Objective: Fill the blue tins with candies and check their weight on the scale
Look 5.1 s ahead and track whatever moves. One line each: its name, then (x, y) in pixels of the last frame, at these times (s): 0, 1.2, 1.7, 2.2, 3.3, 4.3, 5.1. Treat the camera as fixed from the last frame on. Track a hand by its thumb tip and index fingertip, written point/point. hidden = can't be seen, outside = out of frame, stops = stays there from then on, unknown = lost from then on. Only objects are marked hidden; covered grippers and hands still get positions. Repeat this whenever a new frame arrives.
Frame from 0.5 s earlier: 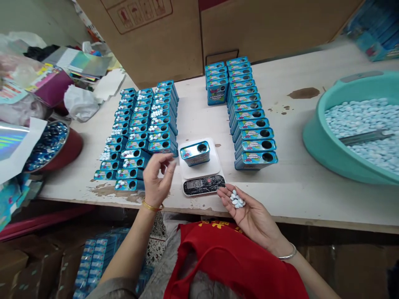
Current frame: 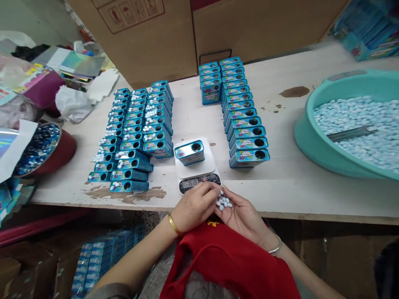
blue candy tin: (190, 152) (190, 152) (190, 152) (190, 152) (202, 97) (210, 98) (210, 98)
blue candy tin: (157, 149) (157, 149) (157, 149) (157, 149) hidden (160, 150) (190, 150)
handful of pale blue candies: (224, 203) (217, 171) (226, 185) (236, 215) (238, 190) (234, 211) (234, 209)
left hand: (214, 199)/(222, 194) (199, 161)/(205, 151) (209, 164)/(212, 157) (232, 212)/(233, 210) (202, 101)/(203, 91) (159, 153)/(158, 154) (229, 199)/(228, 187)
right hand: (221, 188)/(214, 181) (217, 158)/(208, 151) (229, 170)/(218, 166) (233, 199)/(230, 199) (232, 177)/(230, 176) (228, 197)/(221, 194) (232, 193)/(224, 190)

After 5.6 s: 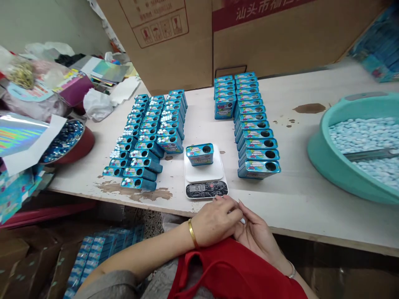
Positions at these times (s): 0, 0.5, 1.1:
handful of pale blue candies: (236, 209) (232, 200) (237, 192)
left hand: (237, 219)/(236, 217) (225, 197)/(229, 198) (210, 147)/(212, 142)
right hand: (235, 202)/(227, 195) (229, 186)/(225, 181) (235, 180)/(227, 176)

